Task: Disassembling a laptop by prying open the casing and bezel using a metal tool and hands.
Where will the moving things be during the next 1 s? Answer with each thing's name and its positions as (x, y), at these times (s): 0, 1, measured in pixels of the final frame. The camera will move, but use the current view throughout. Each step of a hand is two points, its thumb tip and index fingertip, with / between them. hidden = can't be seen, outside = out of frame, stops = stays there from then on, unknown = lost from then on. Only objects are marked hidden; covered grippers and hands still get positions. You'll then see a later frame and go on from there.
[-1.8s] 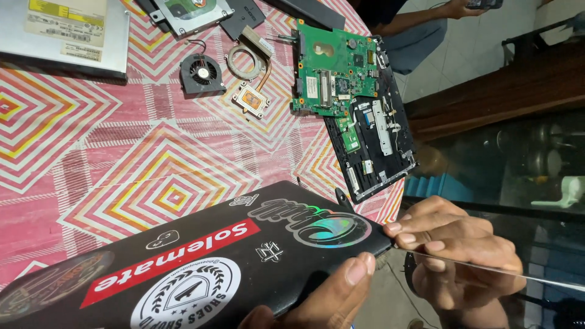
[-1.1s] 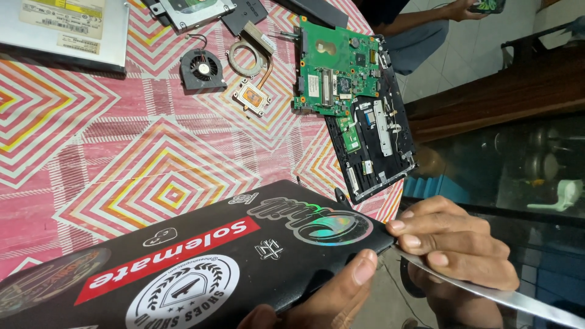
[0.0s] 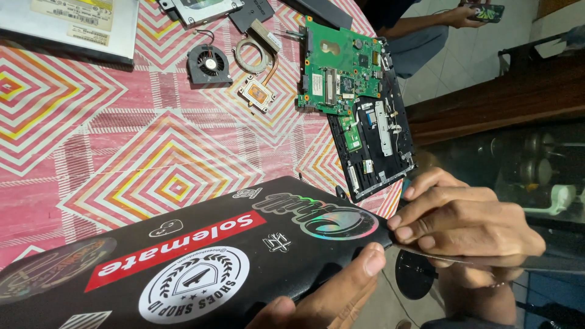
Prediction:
left hand: (368, 292)/(382, 261) (367, 298)/(368, 258)
right hand: (453, 274)/(419, 248) (482, 254)/(414, 247)

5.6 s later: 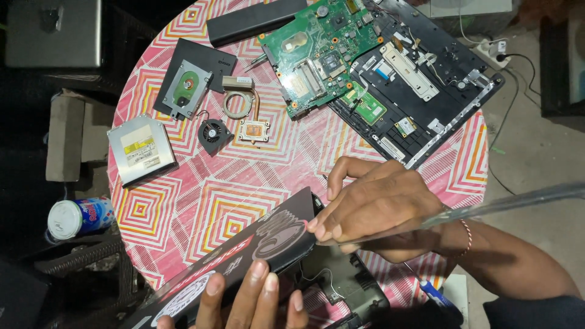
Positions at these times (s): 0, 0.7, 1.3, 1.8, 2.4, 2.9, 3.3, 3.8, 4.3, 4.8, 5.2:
black laptop casing with sticker-covered lid: hidden (239, 279) (309, 244) (278, 257) (273, 253) (279, 256) (283, 259) (292, 262) (289, 265) (285, 264) (286, 279)
flat metal prying knife: (452, 216) (473, 191) (467, 212) (459, 226) (443, 215) (453, 227) (456, 225) (477, 226) (447, 178) (482, 229) (477, 206)
right hand: (338, 244)/(335, 239) (375, 212)/(370, 205) (375, 221)/(379, 215) (383, 243)/(386, 233) (383, 237)/(375, 230) (394, 243)/(376, 237) (387, 237)/(374, 236) (387, 245)/(371, 240) (382, 233)/(361, 237) (390, 251)/(374, 251) (386, 251)/(367, 252)

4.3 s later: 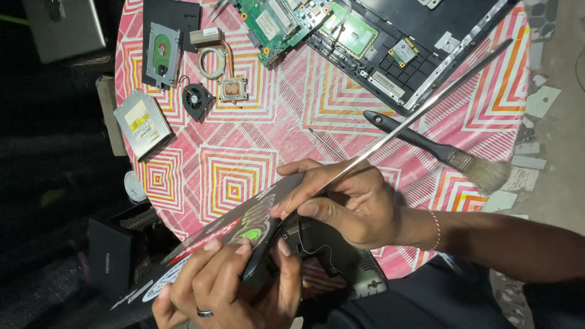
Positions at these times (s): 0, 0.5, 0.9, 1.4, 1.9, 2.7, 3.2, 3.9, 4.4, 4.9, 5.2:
black laptop casing with sticker-covered lid: (218, 245) (212, 244) (203, 262) (202, 256) (203, 253) (196, 260) (198, 264) (192, 267) (182, 279) (179, 279) (186, 269)
flat metal prying knife: (395, 133) (431, 199) (421, 170) (427, 207) (412, 213) (407, 217) (420, 246) (403, 236) (403, 247) (389, 235) (392, 229)
left hand: (277, 241)/(241, 248) (273, 246)/(247, 249) (276, 248)/(255, 259) (271, 236)/(253, 250) (283, 241)/(247, 250) (284, 250)/(251, 246) (281, 245)/(249, 245) (284, 249)/(251, 245) (263, 256)/(251, 248) (257, 256)/(245, 243) (278, 239)/(247, 241)
right hand: (301, 211)/(287, 213) (305, 233)/(294, 230) (296, 234)/(284, 233) (323, 237)/(310, 227) (307, 251)/(299, 242) (287, 259)/(280, 256) (302, 267)/(290, 266) (309, 284)/(290, 274) (288, 283)/(282, 280) (296, 279)/(287, 270) (300, 266)/(291, 258)

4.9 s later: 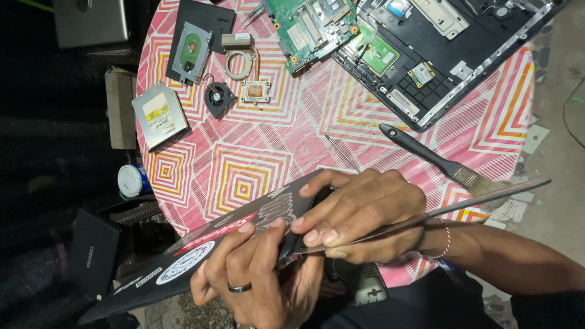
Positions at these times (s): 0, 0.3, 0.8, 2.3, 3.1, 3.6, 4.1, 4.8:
black laptop casing with sticker-covered lid: (221, 244) (220, 240) (219, 240) (224, 249) (219, 251) (207, 256) (166, 299) (187, 269)
flat metal prying knife: (425, 217) (428, 211) (423, 209) (452, 223) (454, 240) (449, 268) outside (461, 176)
left hand: (295, 230)/(282, 219) (307, 222)/(280, 220) (304, 219)/(277, 218) (313, 243)/(279, 220) (310, 237)/(275, 215) (302, 254)/(273, 218) (282, 269)/(250, 224) (304, 220)/(259, 253)
right hand: (331, 254)/(326, 243) (335, 243)/(332, 232) (329, 243)/(327, 231) (320, 254)/(316, 246) (331, 258)/(318, 252) (308, 272)/(304, 259) (291, 278)/(284, 265) (343, 208)/(341, 188)

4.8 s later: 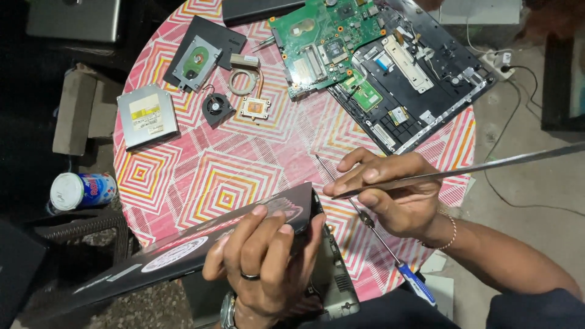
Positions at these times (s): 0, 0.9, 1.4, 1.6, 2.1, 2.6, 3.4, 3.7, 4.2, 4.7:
black laptop casing with sticker-covered lid: (210, 249) (254, 216) (254, 207) (252, 208) (249, 210) (250, 215) (251, 216) (244, 214) (242, 214) (239, 224)
flat metal prying knife: (462, 171) (434, 202) (412, 193) (410, 193) (407, 186) (425, 187) (439, 214) (420, 171) (415, 138) (407, 141)
left hand: (319, 214)/(287, 234) (312, 233)/(283, 227) (304, 230)/(274, 231) (302, 233)/(268, 233) (300, 235)/(266, 235) (303, 232)/(286, 239) (305, 223)/(273, 248) (298, 242)/(279, 249) (288, 227)/(279, 239) (298, 222)/(287, 236)
right hand: (365, 197)/(365, 181) (356, 219)/(359, 207) (348, 200)/(341, 191) (346, 201)/(339, 190) (343, 203)/(338, 192) (344, 200)/(336, 194) (346, 211)/(338, 203) (347, 202)/(339, 197) (334, 188)/(327, 190) (334, 184)/(325, 190)

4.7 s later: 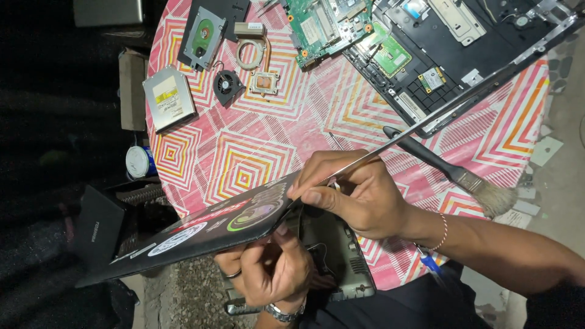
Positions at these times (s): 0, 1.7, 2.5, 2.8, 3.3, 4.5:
black laptop casing with sticker-covered lid: (215, 228) hidden (274, 217) (272, 221) (232, 249) (250, 257)
flat metal prying knife: (411, 131) (443, 152) (363, 199) (363, 199) (363, 199) (419, 248)
long screwdriver with blue and white handle: (419, 249) (419, 249) (419, 249) (419, 249) (419, 249) (386, 215)
right hand: (302, 194)/(297, 198) (362, 173)/(369, 171) (390, 172)/(375, 173) (357, 192)/(369, 186) (369, 216)/(371, 226) (420, 290)/(434, 269)

